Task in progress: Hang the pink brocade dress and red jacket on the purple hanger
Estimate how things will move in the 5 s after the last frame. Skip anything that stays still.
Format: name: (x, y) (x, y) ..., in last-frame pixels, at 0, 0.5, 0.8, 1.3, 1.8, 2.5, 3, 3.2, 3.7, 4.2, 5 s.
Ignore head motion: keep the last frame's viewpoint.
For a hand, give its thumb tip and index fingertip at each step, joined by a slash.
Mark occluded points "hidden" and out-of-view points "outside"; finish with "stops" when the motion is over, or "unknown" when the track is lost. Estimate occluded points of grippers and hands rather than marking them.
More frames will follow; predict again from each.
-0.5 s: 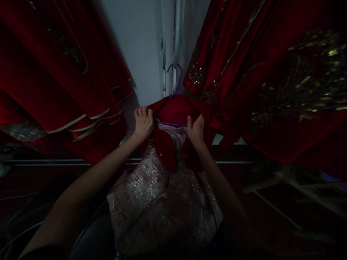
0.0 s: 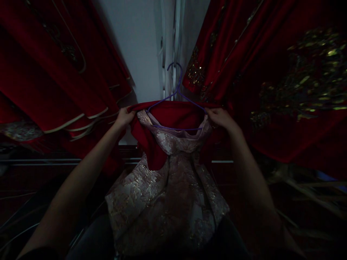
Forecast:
red jacket with beaded clasps: (171, 118) (148, 155) stops
left hand: (137, 110)/(137, 110) (143, 131)/(142, 117) (147, 113)/(147, 113) (141, 128)/(138, 133) (185, 131)/(183, 131) (174, 149)/(172, 148) (176, 148)/(174, 147) (177, 147)/(174, 147) (197, 138)/(195, 140) (131, 117)/(133, 121) (135, 110)/(137, 114)
right hand: (203, 108)/(206, 118) (210, 113)/(208, 115) (213, 113)/(212, 114) (223, 124)/(222, 126) (218, 136)/(216, 137) (226, 134)/(224, 135) (227, 133)/(226, 133) (220, 122)/(220, 123) (209, 105)/(208, 107) stops

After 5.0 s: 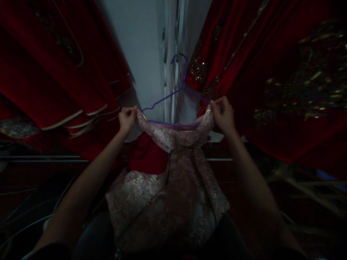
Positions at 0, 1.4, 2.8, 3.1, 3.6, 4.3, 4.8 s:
red jacket with beaded clasps: (147, 155) (147, 155) (152, 141) (147, 135) (141, 139) (153, 131) (155, 132)
pink brocade dress: (172, 185) (173, 186) (181, 191) (175, 188) (167, 186) (167, 187) (167, 190)
left hand: (136, 107)/(137, 111) (140, 133)/(138, 135) (154, 96)/(151, 102) (162, 94)/(158, 95) (149, 104)/(143, 106) (158, 107)/(157, 107) (156, 106)/(155, 107)
right hand: (212, 102)/(212, 104) (206, 105)/(208, 108) (212, 106)/(213, 110) (205, 103)/(211, 109) (204, 105)/(208, 110) (178, 116)/(183, 118) (173, 125)/(177, 125)

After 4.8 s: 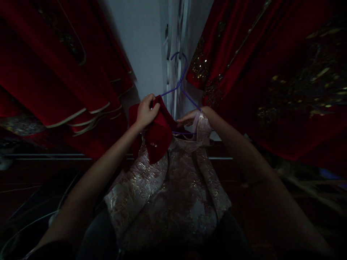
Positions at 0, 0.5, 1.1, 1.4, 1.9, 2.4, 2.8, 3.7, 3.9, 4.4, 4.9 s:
red jacket with beaded clasps: (157, 130) (164, 123) (167, 124) (173, 125) (175, 120) stops
left hand: (158, 104)/(157, 105) (158, 106)/(157, 105) (162, 109)/(160, 106) (164, 110)/(162, 107) (173, 130)/(172, 127) (175, 129)/(173, 122) (174, 131)/(173, 129) (175, 134)/(176, 132) stops
right hand: (175, 123)/(179, 123) (198, 99)/(199, 96) (213, 117)/(219, 118) (183, 118)/(188, 117) (182, 125)/(187, 124) (180, 128)/(183, 125) (181, 134)/(180, 126) (179, 131)/(177, 126) (178, 131)/(177, 127) (180, 131)/(179, 127) (183, 142)/(186, 130)

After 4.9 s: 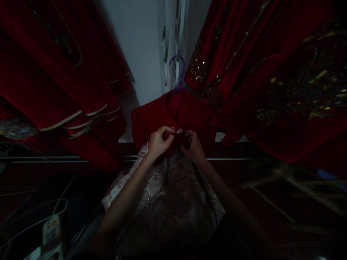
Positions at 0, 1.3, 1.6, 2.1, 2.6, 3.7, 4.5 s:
left hand: (171, 134)/(174, 132) (189, 160)/(188, 157) (195, 159)/(197, 155) (175, 149)/(176, 159) (172, 143)/(173, 148) (156, 140)/(156, 136) (157, 141)/(155, 137)
right hand: (182, 144)/(185, 132) (195, 152)/(196, 153) (198, 152)/(197, 156) (196, 143)/(196, 132) (182, 150)/(184, 145) (163, 137)/(161, 134) (165, 139)/(162, 135)

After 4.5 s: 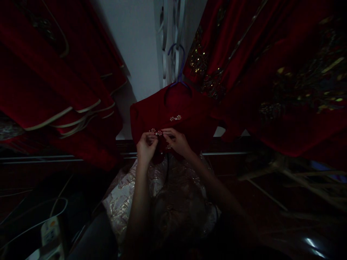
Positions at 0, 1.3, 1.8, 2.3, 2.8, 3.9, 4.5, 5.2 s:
left hand: (156, 139)/(155, 134) (166, 155)/(166, 150) (164, 154)/(166, 152) (166, 155)/(163, 157) (162, 154)/(162, 157) (161, 159)/(163, 153) (166, 152)/(166, 150) (168, 152)/(163, 152)
right hand: (165, 137)/(162, 132) (171, 155)/(174, 154) (172, 153)/(176, 153) (167, 153)/(170, 153) (167, 155)/(168, 152) (177, 148)/(175, 147) (171, 154)/(171, 148) (171, 152)/(171, 149)

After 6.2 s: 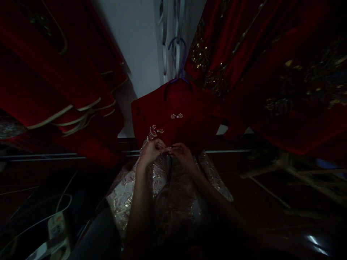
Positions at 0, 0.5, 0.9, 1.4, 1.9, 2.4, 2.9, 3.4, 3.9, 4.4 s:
red jacket with beaded clasps: (175, 119) (176, 121) (176, 121) (176, 121) (176, 120) (177, 121) (181, 125) (181, 124) (178, 126) (175, 102)
left hand: (170, 149)/(165, 147) (158, 133)/(158, 131) (157, 133)/(157, 132) (156, 132)/(158, 130) (158, 132)/(160, 129) (159, 129)/(163, 128) (182, 123)/(181, 121) (169, 105)/(172, 103) (174, 113)/(173, 115) (152, 107)/(149, 111)
right hand: (172, 149)/(174, 146) (176, 155)/(177, 151) (176, 159)/(177, 155) (177, 159)/(179, 155) (177, 159)/(178, 155) (178, 160)/(179, 156) (189, 167)/(188, 162) (187, 157)/(186, 153) (182, 101)/(181, 93) (206, 97)/(203, 103)

